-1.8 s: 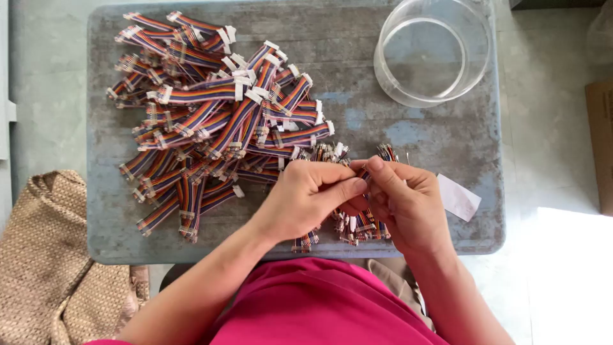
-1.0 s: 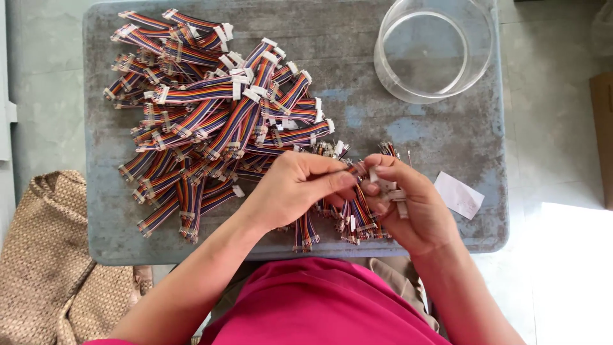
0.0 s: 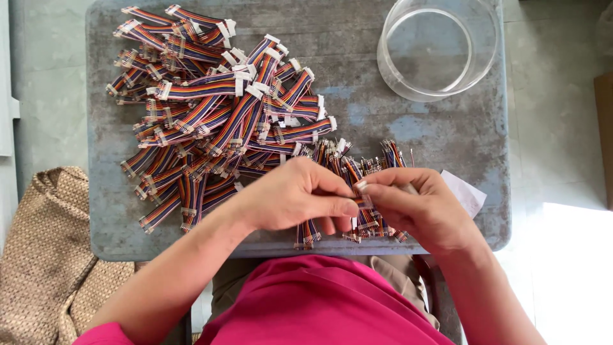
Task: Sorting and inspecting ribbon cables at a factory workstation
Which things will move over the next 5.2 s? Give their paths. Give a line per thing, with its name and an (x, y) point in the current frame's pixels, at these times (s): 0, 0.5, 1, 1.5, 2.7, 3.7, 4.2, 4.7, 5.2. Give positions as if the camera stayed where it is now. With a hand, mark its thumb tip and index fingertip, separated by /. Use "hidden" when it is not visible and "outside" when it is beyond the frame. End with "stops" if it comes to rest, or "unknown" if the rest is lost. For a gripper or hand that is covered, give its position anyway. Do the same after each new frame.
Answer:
rainbow ribbon cable: (330, 201) (324, 204) (324, 202) (328, 200) (330, 189) (332, 174) (330, 162) (275, 91) (301, 87)
handful of white plastic connectors: (404, 191) (412, 191) (412, 191) (408, 191) (400, 185) (394, 167) (392, 169) (414, 190) (434, 208)
left hand: (357, 210)/(359, 220) (352, 209)/(351, 214) (352, 206)/(351, 214) (344, 203)/(347, 210) (351, 188)/(355, 194) (345, 157)/(351, 172) (345, 164)/(352, 173) (280, 99)/(277, 78) (319, 225)/(285, 207)
right hand: (370, 190)/(361, 186) (377, 195)/(369, 184) (378, 199)/(370, 187) (370, 199)/(365, 188) (359, 188)/(362, 179) (358, 168)/(357, 161) (349, 165)/(355, 157) (415, 136)/(400, 148) (410, 193)/(411, 168)

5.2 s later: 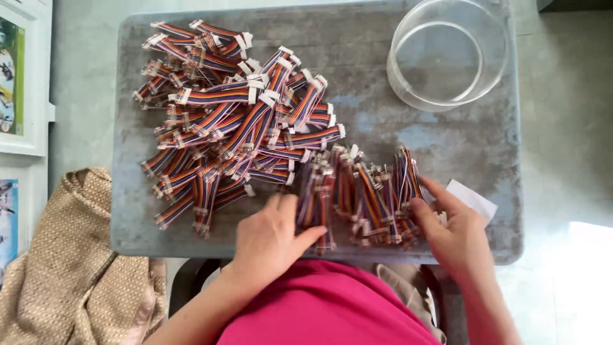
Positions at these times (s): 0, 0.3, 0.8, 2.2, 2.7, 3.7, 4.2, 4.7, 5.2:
rainbow ribbon cable: hidden hidden hidden (329, 180) (338, 175) (343, 161) (341, 200) (333, 212) (329, 179)
rainbow ribbon cable: (312, 138) (312, 138) (312, 138) (249, 69) (248, 93) stops
bunch of ribbon cables with bare terminals: (360, 199) (386, 191) (389, 190) (431, 162) (419, 165) stops
handful of white plastic connectors: (440, 218) (445, 219) (465, 215) hidden (407, 180) (385, 198) (415, 182) (402, 184) (386, 190)
left hand: (324, 231)/(291, 211) (380, 204)/(363, 185) (339, 213)/(336, 190) (243, 90)/(242, 78) (338, 196)/(322, 188) (355, 170)/(363, 163) (357, 176)/(366, 179) (356, 189)/(364, 194) (344, 166)/(349, 170)
right hand: (416, 202)/(417, 177) (420, 200)/(418, 179) (436, 189)/(434, 173) (370, 176)/(368, 173) (376, 168)/(364, 163) (348, 200)/(349, 205) (377, 167)/(365, 164) (362, 170)/(350, 175) (387, 153)/(359, 152)

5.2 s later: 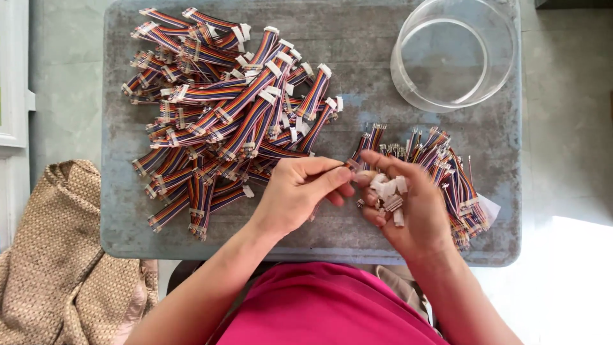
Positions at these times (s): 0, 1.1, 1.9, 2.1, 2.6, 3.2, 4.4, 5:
rainbow ribbon cable: (333, 184) (319, 213) (318, 209) (323, 209) (328, 195) (326, 195) (327, 185) (240, 102)
handful of white plastic connectors: (390, 195) (401, 199) (409, 198) (409, 197) (407, 193) (400, 193) (390, 194) (438, 180)
left hand: (349, 172)/(353, 175) (353, 210)/(357, 216) (354, 209)/(352, 217) (351, 208)/(351, 215) (350, 199)/(352, 207) (344, 180)/(345, 197) (341, 188)/(334, 205) (279, 108)/(264, 74)
right hand: (392, 157)/(362, 155) (365, 206)/(358, 192) (374, 204)/(366, 187) (369, 203)/(362, 188) (361, 198)/(362, 185) (360, 193)/(360, 184) (345, 193)/(352, 181) (451, 129)/(421, 145)

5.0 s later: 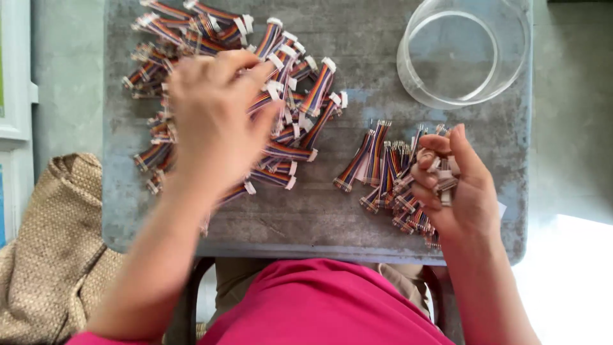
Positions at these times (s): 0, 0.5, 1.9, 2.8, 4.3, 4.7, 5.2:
rainbow ribbon cable: (354, 160) (357, 159) (346, 197) (342, 211) (338, 206) (337, 195) (336, 195)
handful of white plastic connectors: (443, 178) (372, 205) (413, 177) hidden hidden (396, 204) (394, 207)
left hand: (282, 103)/(266, 67) (341, 177)/(331, 181) (371, 179)/(366, 197) (371, 196)/(369, 206) (369, 187)/(370, 190) (362, 182)/(368, 188) (358, 184)/(364, 182)
right hand: (459, 126)/(427, 142) (361, 177)/(355, 201) (363, 166)/(360, 161) (378, 166)/(371, 174) (374, 164)/(367, 171) (388, 164)/(362, 170) (384, 172)/(364, 167)

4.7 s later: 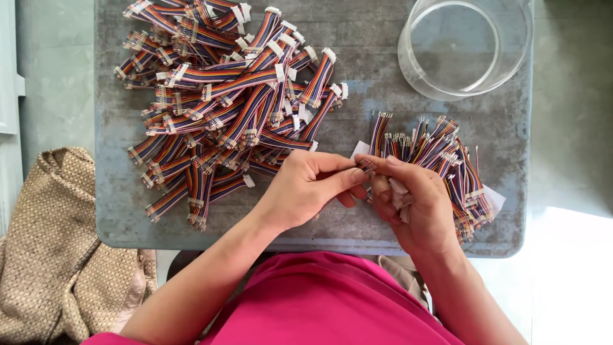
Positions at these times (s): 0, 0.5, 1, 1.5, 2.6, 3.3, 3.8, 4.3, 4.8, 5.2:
rainbow ribbon cable: (340, 187) (339, 187) (330, 196) (326, 197) (322, 201) (328, 194) (324, 193) (324, 195) (321, 195) (319, 195)
left hand: (365, 174)/(371, 180) (361, 176)/(366, 174) (359, 196)/(363, 200) (358, 200)/(362, 200) (353, 203)/(355, 210) (354, 194)/(364, 199) (353, 193)/(363, 198) (352, 197)/(360, 205) (353, 195)/(356, 203) (351, 197)/(354, 201)
right hand: (392, 156)/(364, 162) (387, 164)/(366, 159) (378, 177)/(362, 158) (363, 197)/(352, 181) (377, 199)/(368, 184) (376, 195)/(368, 182) (373, 192)/(369, 177) (373, 195)/(368, 176) (373, 196)/(367, 182) (369, 198)/(368, 183)

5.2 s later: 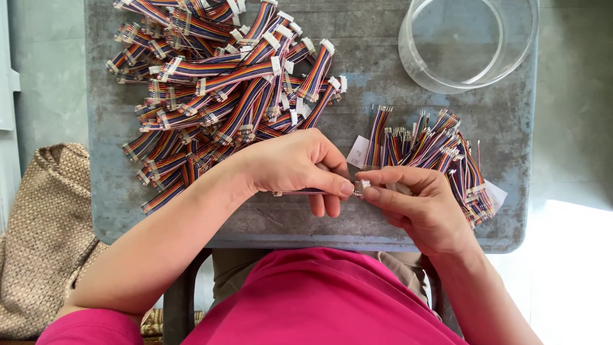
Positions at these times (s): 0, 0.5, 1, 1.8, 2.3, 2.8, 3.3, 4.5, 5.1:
rainbow ribbon cable: (317, 192) (322, 192) (322, 197) (322, 198) (324, 192) (323, 188) (327, 184) (331, 177) (329, 172)
handful of white plastic connectors: hidden hidden hidden (400, 194) (392, 193) (393, 187) (392, 186) (386, 184) (378, 182)
left hand: (350, 193)/(353, 198) (351, 193)/(358, 200) (353, 195)/(355, 205) (353, 198)/(355, 206) (350, 195)/(356, 207) (346, 174)/(344, 192) (342, 188)/(346, 202) (336, 178)/(328, 180) (333, 177)/(330, 178)
right hand: (368, 194)/(367, 179) (372, 193)/(364, 178) (373, 194)/(366, 180) (367, 193)/(363, 182) (357, 194)/(361, 182) (359, 185)/(357, 176) (360, 186)/(360, 175) (353, 181)/(355, 170) (345, 175)/(346, 167)

